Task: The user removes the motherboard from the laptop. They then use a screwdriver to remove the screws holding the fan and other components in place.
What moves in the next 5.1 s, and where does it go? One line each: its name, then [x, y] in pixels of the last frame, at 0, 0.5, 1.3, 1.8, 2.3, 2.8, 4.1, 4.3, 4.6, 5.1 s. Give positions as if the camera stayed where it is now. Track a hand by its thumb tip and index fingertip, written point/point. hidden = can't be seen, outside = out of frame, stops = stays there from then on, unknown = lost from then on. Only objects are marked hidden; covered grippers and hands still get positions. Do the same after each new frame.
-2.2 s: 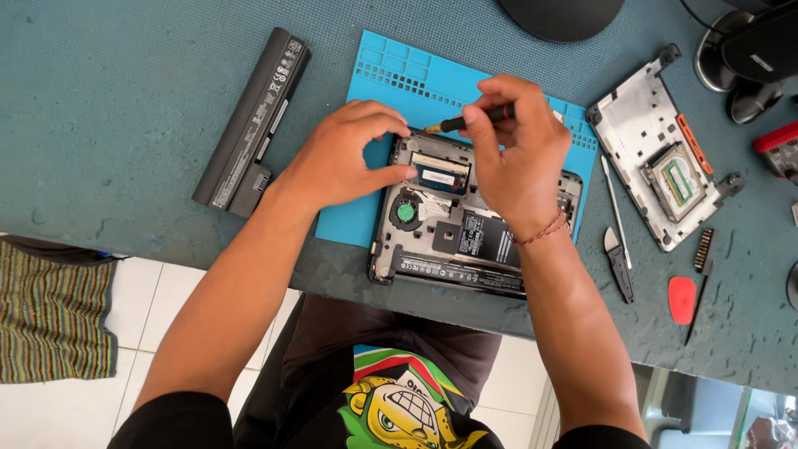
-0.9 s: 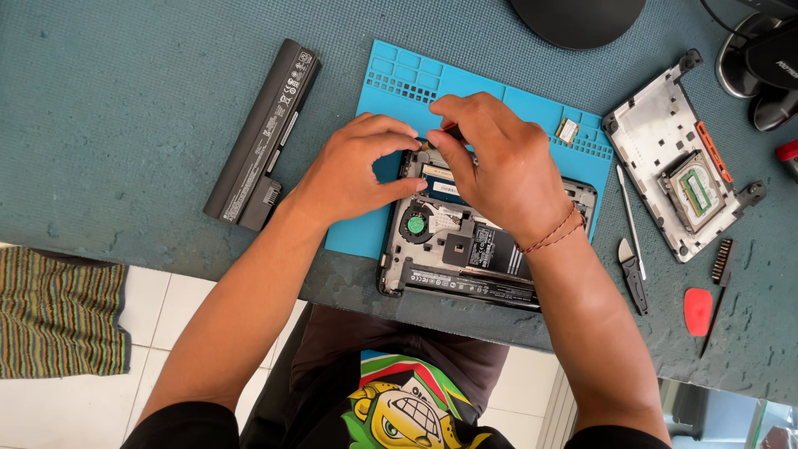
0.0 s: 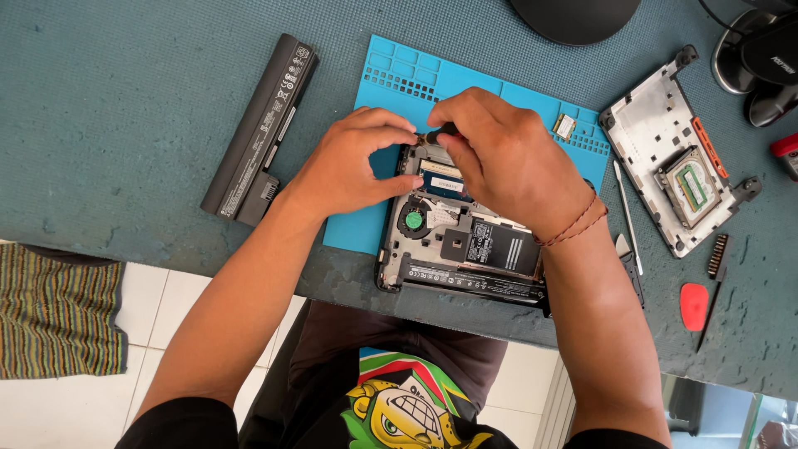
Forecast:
right hand: [447, 135]/[436, 123] [426, 131]/[445, 132] [449, 118]/[474, 117] [471, 133]/[444, 114] [452, 129]/[449, 120] [440, 119]/[442, 96] [439, 111]/[462, 110] [452, 119]/[455, 111] [441, 111]/[467, 115] [450, 109]/[463, 110]

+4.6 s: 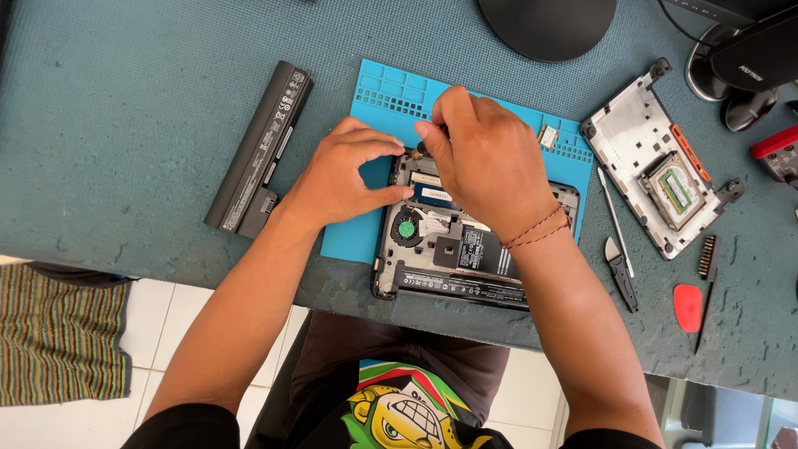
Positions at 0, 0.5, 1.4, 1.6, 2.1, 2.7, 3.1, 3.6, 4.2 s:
black and red screwdriver: [434, 138] [430, 142] [429, 144] [433, 140] [438, 137] [438, 142] [439, 141] [439, 141] [520, 172]
right hand: [425, 124]/[448, 127] [433, 123]/[446, 123] [431, 124]/[444, 126] [433, 140]/[432, 132] [422, 136]/[440, 127] [439, 145]/[439, 129] [440, 142]/[436, 128] [441, 145]/[440, 130] [542, 160]/[548, 154]

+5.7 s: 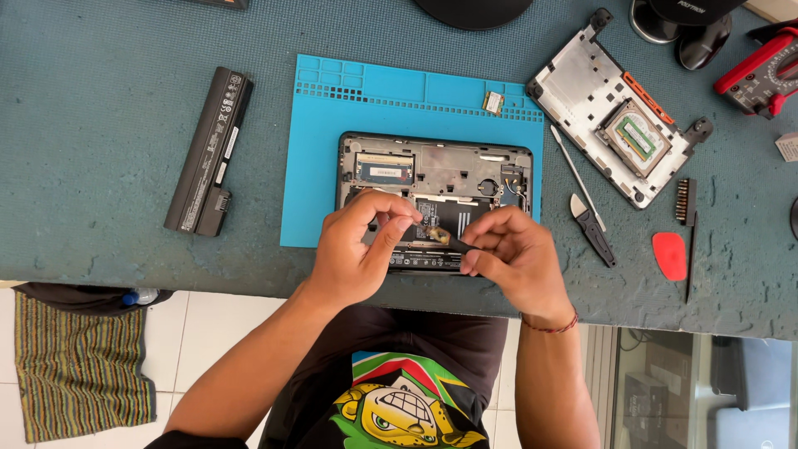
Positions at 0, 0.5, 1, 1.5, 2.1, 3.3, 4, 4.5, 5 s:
black and red screwdriver: [464, 247] [478, 273] [458, 255] [462, 250] [426, 238] [515, 296] hidden hidden [542, 309]
tiny black screw: hidden hidden hidden [433, 195] hidden [461, 91] stops
left hand: [409, 213]/[413, 212] [433, 257]/[436, 257] [429, 237]/[430, 235] [430, 215]/[427, 200] [388, 205]/[375, 201] [515, 299]/[509, 284] [547, 298]/[545, 297] [556, 288]/[553, 290] [547, 277]/[544, 283]
right hand: [466, 255]/[481, 236] [472, 271]/[470, 261] [436, 239]/[433, 232] [434, 217]/[432, 211] [466, 102]/[465, 103] [515, 298]/[519, 296] [547, 303]/[545, 301] [550, 295]/[548, 296] [530, 287]/[527, 286]

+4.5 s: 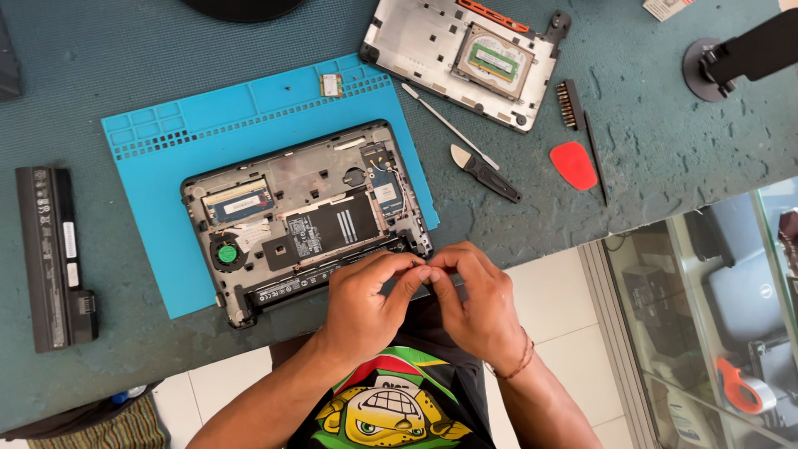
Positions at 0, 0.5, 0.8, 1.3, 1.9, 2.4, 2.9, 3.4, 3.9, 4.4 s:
black and red screwdriver: hidden [413, 290] [415, 293] [420, 289] [416, 273] [410, 285] [397, 284] [401, 252] [417, 227] [412, 248]
left hand: [425, 262]/[425, 264] [408, 256]/[409, 262] [410, 259]/[411, 265] [411, 248]/[418, 252] [410, 237]/[412, 238] [410, 240]/[412, 244] [390, 233]/[400, 234] [394, 210]/[397, 220] [393, 193]/[401, 197] [384, 221]/[388, 216]
right hand: [435, 265]/[434, 267] [416, 263]/[414, 264] [425, 261]/[421, 270] [429, 251]/[424, 266] [427, 245]/[424, 252] [428, 248]/[423, 258] [448, 217]/[443, 228] [461, 40]/[454, 44] [445, 48]/[447, 60] [468, 90]/[474, 105]

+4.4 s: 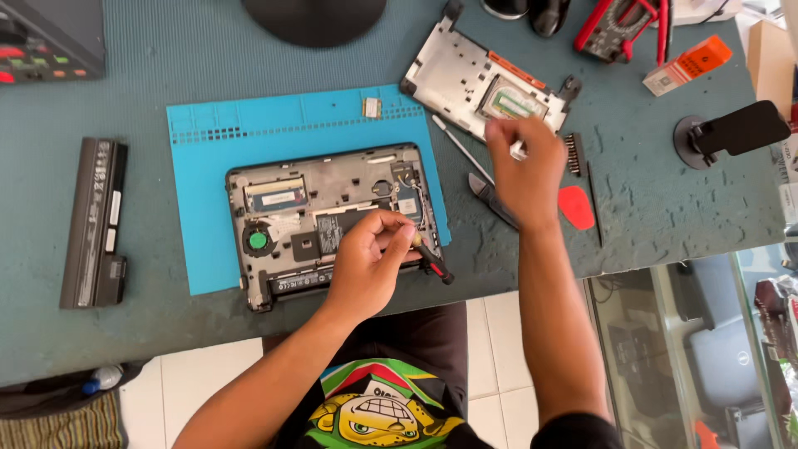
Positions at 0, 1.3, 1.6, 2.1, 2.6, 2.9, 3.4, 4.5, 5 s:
black and red screwdriver: [429, 257] [452, 226] [447, 222] [445, 224] [442, 215] [349, 178] [311, 139] [275, 140] [274, 141]
left hand: [408, 229]/[410, 227] [170, 260]/[202, 222] [179, 261]/[210, 218] [189, 256]/[215, 222] [228, 207]/[223, 186] [278, 192]/[279, 163] [276, 191]/[278, 170] [267, 178]/[278, 167] [275, 178]/[284, 163]
right hand: [492, 127]/[496, 140] [468, 230]/[466, 228] [465, 229]/[463, 228] [463, 230]/[462, 230] [455, 220]/[458, 220] [355, 182]/[369, 157] [316, 133]/[324, 121] [268, 150]/[262, 126] [264, 150]/[264, 124]

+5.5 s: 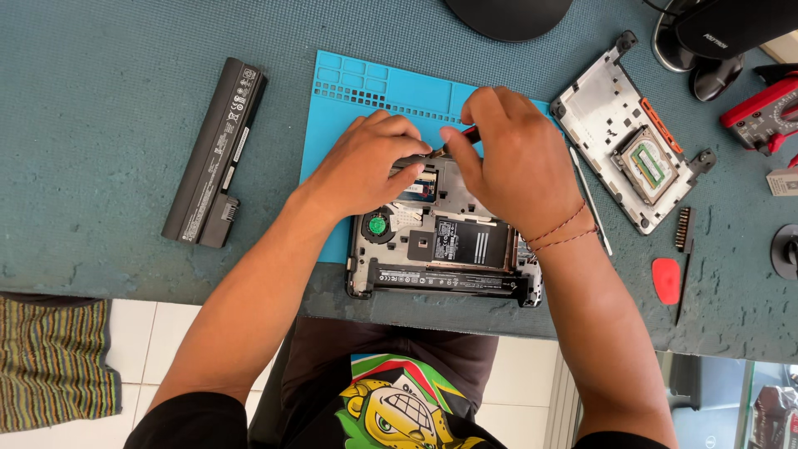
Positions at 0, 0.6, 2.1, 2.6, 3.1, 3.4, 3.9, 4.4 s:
black and red screwdriver: [465, 136] [464, 142] [454, 145] [454, 146] [450, 146] [460, 138] stops
right hand: [448, 130]/[473, 125] [451, 134]/[472, 131] [456, 148]/[450, 136] [469, 155]/[448, 141] [462, 154]/[442, 139] [455, 134]/[460, 126] [458, 143]/[457, 134] [459, 145]/[457, 131]

